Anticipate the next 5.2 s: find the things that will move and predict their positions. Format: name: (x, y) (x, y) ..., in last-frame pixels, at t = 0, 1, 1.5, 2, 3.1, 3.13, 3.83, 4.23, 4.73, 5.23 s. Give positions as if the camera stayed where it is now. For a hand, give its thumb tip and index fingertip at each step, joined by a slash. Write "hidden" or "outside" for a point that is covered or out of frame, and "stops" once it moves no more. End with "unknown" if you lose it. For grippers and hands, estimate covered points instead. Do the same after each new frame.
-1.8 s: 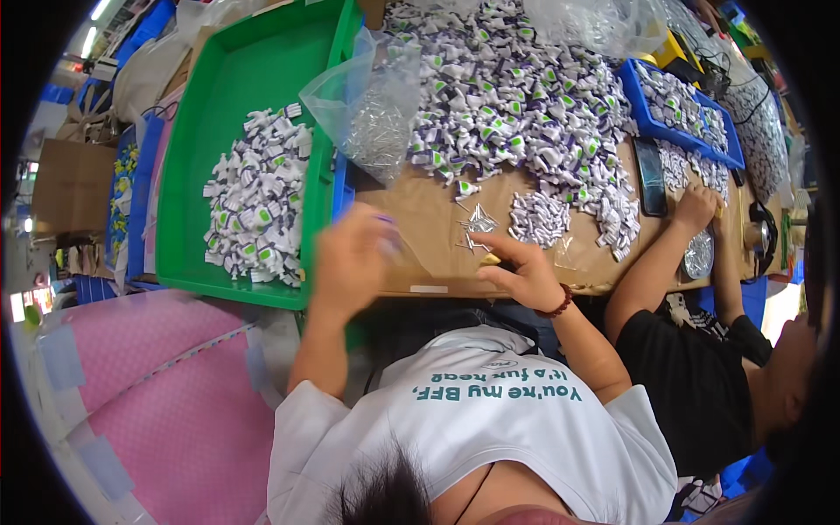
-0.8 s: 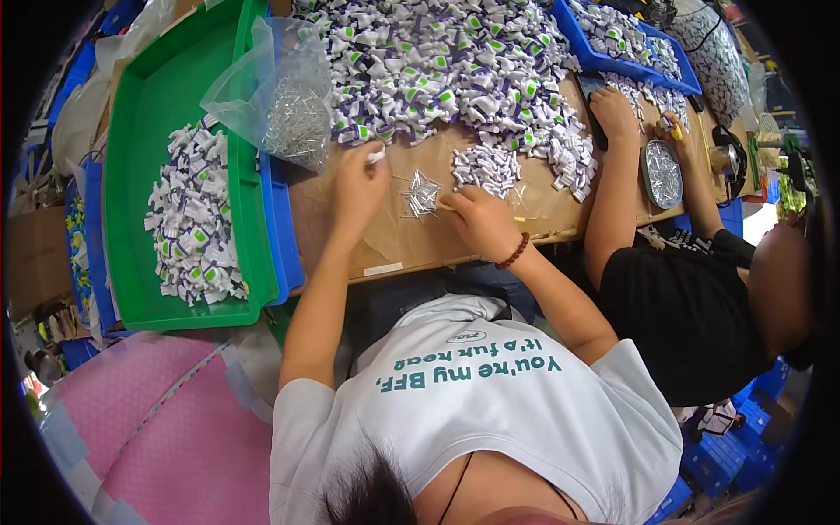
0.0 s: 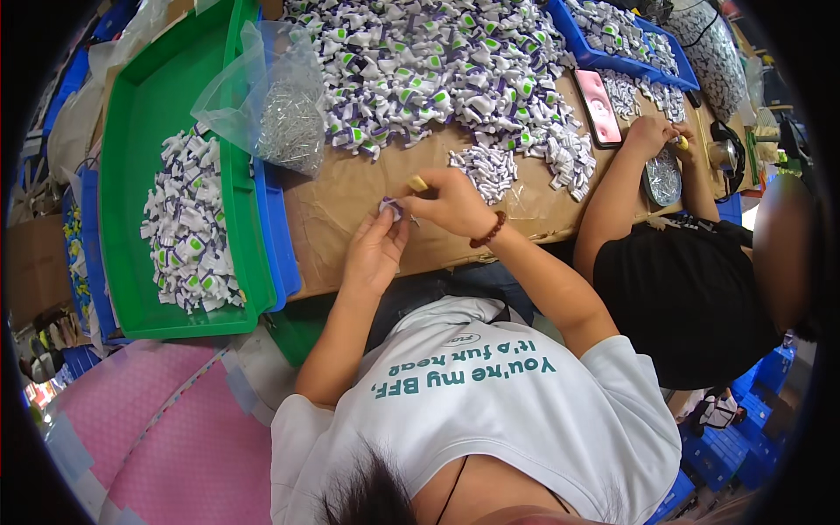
small yellow hand tool: (417, 184) (462, 211) (505, 185) (513, 189) (467, 244) (465, 246) (462, 238) (509, 195) (555, 151) (495, 196)
white and purple toy body: (391, 209) (417, 221) (425, 221) (430, 221) (430, 228) (431, 227) (428, 228) (419, 213) (429, 220) (429, 213)
left hand: (387, 213)/(391, 203) (423, 225)/(422, 209) (428, 225)/(430, 212) (435, 225)/(435, 212) (428, 226)/(433, 219) (428, 227)/(433, 219) (437, 239)/(439, 226) (419, 220)/(422, 207) (429, 222)/(433, 211) (424, 212)/(430, 205)
right hand: (406, 202)/(400, 193) (441, 224)/(442, 211) (510, 192)/(511, 185) (508, 199)/(507, 188) (478, 237)/(461, 228) (477, 238)/(461, 229) (472, 238)/(453, 224) (524, 164)/(527, 154) (542, 149)/(541, 142) (458, 200)/(459, 188)

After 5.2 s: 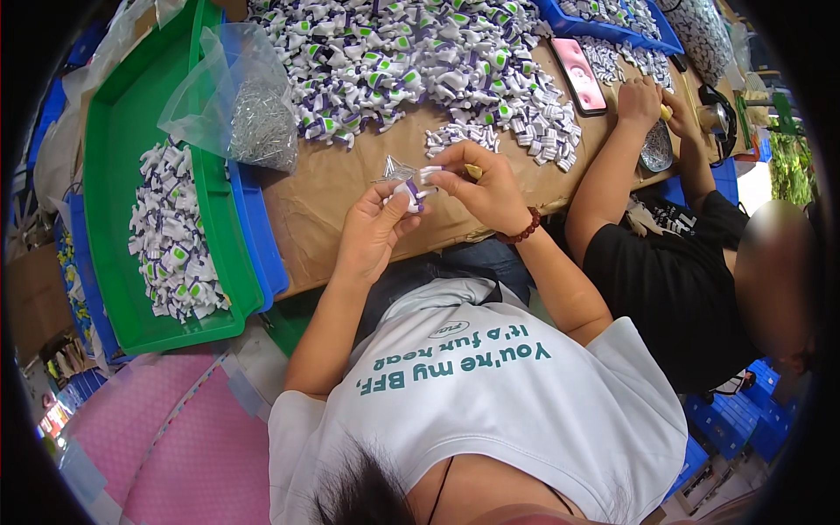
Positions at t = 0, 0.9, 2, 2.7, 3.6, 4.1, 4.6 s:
small yellow hand tool: (474, 172) (476, 183) (445, 200) (415, 223) (418, 246) (409, 249) (406, 205)
white and purple toy body: (407, 196) (406, 202) (412, 224) (380, 215) (399, 234) (396, 242) hidden
wide white plastic toy part: (429, 173) (426, 191) hidden hidden hidden hidden hidden
left hand: (401, 195)/(408, 187) (401, 198)/(407, 192) (418, 221)/(414, 214) (366, 189)/(393, 207) (385, 217)/(406, 246) (388, 234)/(406, 247) (148, 238)/(188, 189)
right hand: (435, 179)/(435, 167) (437, 196)/(436, 187) (432, 212)/(427, 204) (420, 233)/(399, 188) (420, 255)/(392, 213) (412, 260)/(384, 227) (403, 227)/(385, 203)

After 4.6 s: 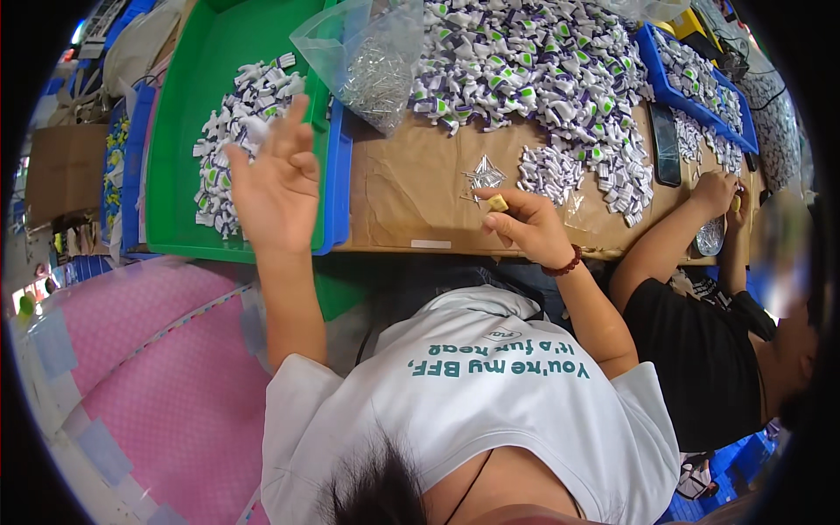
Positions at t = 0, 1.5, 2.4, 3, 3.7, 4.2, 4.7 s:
small yellow hand tool: (497, 203) hidden (521, 207) (512, 212) (527, 195) (537, 181) (532, 198)
white and purple toy body: hidden (425, 185) (482, 199) (480, 207) (475, 203) (484, 203) (485, 204)
left hand: (245, 135)/(300, 108) (420, 184)/(430, 179) (476, 202)/(478, 193) (482, 211)/(479, 198) (479, 206)/(479, 196) (482, 204)/(487, 196) (485, 203)/(488, 198)
right hand: (489, 222)/(477, 195) (498, 207)/(495, 195) (507, 211)/(505, 202) (503, 219)/(504, 206) (522, 175)/(524, 167) (512, 197)/(510, 190) (513, 209)/(510, 201)

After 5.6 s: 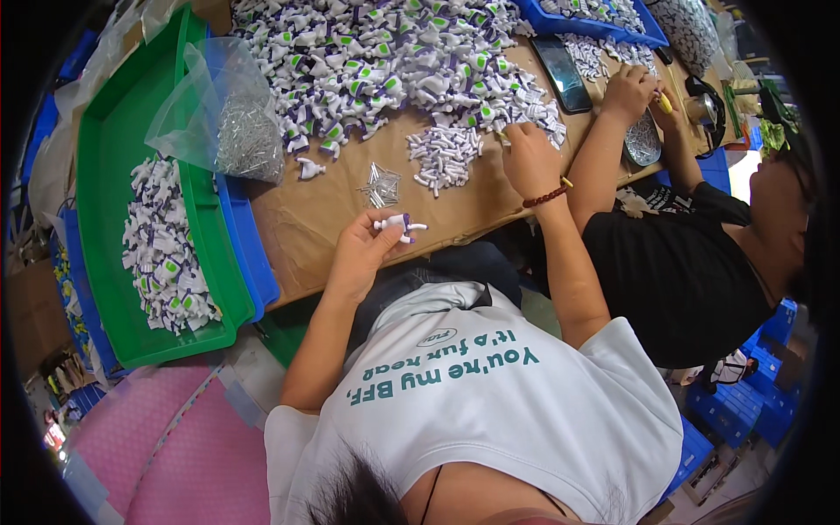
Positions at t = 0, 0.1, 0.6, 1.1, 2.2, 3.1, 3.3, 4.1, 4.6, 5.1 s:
small yellow hand tool: (504, 139) (498, 142) (470, 158) (436, 181) (405, 188) (392, 247) (391, 248) (425, 188) (417, 200) (361, 218)
white and purple toy body: (395, 226) (397, 225) (385, 216) (384, 214) (387, 224) (383, 241) (382, 243) hidden hidden hidden
white and purple toy body: (310, 168) (310, 168) (310, 168) (310, 168) (310, 168) (310, 168) (310, 168) (310, 168) (320, 172) (301, 227)
thin white plastic toy limb: (417, 227) (420, 227) (410, 215) (408, 213) hidden hidden hidden hidden hidden hidden
wide white plastic toy part: hidden hidden (447, 154) (404, 196) hidden hidden hidden hidden hidden hidden
left hand: (397, 226)/(399, 216) (398, 227)/(401, 217) (385, 216)/(389, 206) (379, 214)/(386, 204) (389, 224)/(399, 225) (372, 222)/(398, 244) (368, 229)/(397, 238) (217, 228)/(208, 213) (316, 186)/(314, 171) (308, 225)/(300, 211)
right hand: (504, 145)/(505, 138) (516, 146)/(517, 142) (457, 167)/(449, 151) (413, 202)/(409, 190) (409, 203)/(393, 184) (399, 253)/(377, 222) (397, 254)/(376, 224) (423, 197)/(412, 184) (420, 204)/(415, 195) (375, 218)/(376, 214)

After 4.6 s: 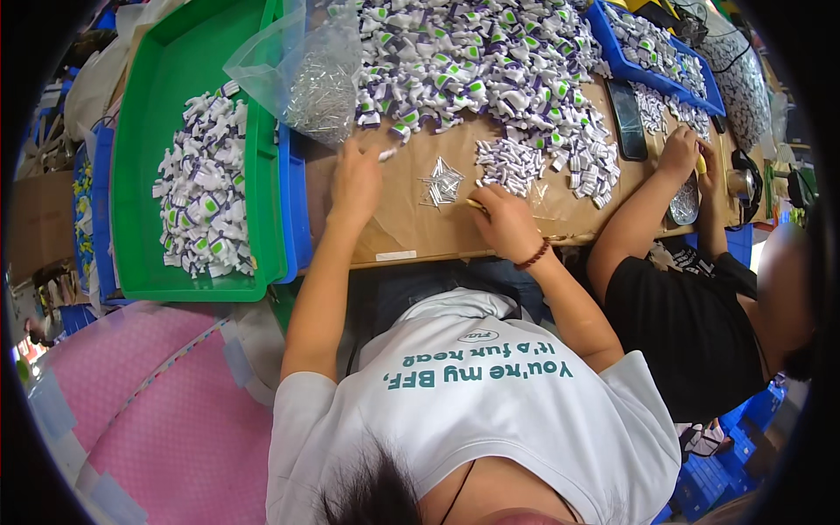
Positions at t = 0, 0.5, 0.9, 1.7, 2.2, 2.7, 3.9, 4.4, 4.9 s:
small yellow hand tool: (475, 205) (415, 208) (472, 157) (470, 212) (500, 189) (496, 178) (494, 212) (493, 219) (486, 230)
white and purple toy body: (385, 154) (357, 201) (409, 211) (433, 213) (423, 211) (433, 211) (450, 219) stops
left hand: (377, 165)/(379, 150) (365, 202)/(360, 186) (412, 216)/(408, 203) (437, 218)/(440, 202) (426, 213)/(430, 199) (436, 215)/(437, 204) (443, 216)/(451, 214) (451, 218)/(455, 209) (458, 231)/(459, 219)
right hand: (476, 209)/(474, 199) (429, 212)/(431, 208) (458, 170)/(461, 159) (459, 222)/(459, 210) (505, 193)/(504, 185) (495, 186)/(499, 177) (478, 221)/(471, 212) (483, 225)/(476, 216) (486, 231)/(474, 216)

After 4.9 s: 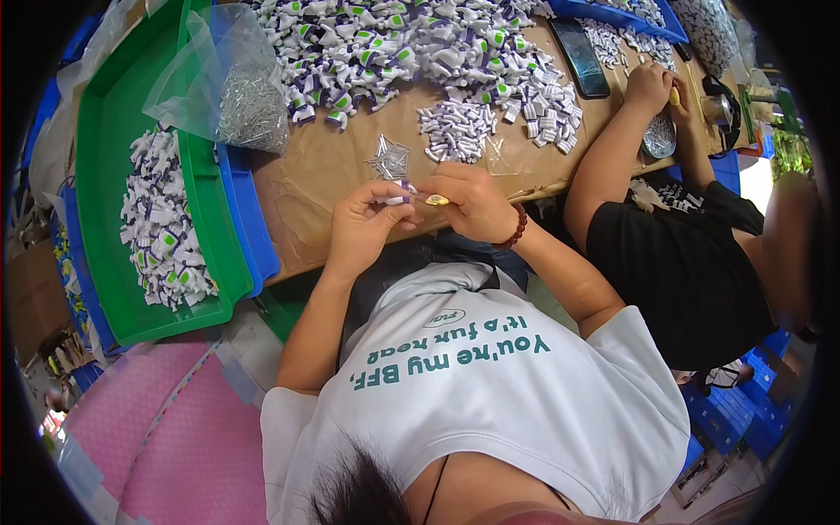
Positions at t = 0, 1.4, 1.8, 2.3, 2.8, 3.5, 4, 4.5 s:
small yellow hand tool: (437, 201) (504, 114) (460, 155) (460, 158) (456, 172) (450, 178) (417, 192) (407, 233)
white and purple toy body: (396, 197) (396, 190) (396, 186) (398, 187) (400, 193) (402, 202) (380, 202) (394, 222)
thin white plastic toy limb: hidden (419, 186) (420, 184) (421, 187) (422, 195) (418, 214) hidden hidden
wide white plastic toy part: hidden hidden (425, 157) (420, 166) (418, 184) hidden hidden hidden
left hand: (407, 207)/(407, 195) (394, 189)/(401, 179) (389, 186)/(398, 176) (391, 187)/(399, 179) (394, 190)/(400, 182) (411, 204)/(409, 194) (373, 188)/(395, 202) (380, 203)/(401, 229)
right hand: (438, 201)/(421, 188) (490, 121)/(500, 118) (430, 169)/(421, 151) (425, 173)/(421, 162) (430, 187)/(422, 177) (430, 196)/(424, 188) (422, 206)/(404, 171) (413, 236)/(387, 202)

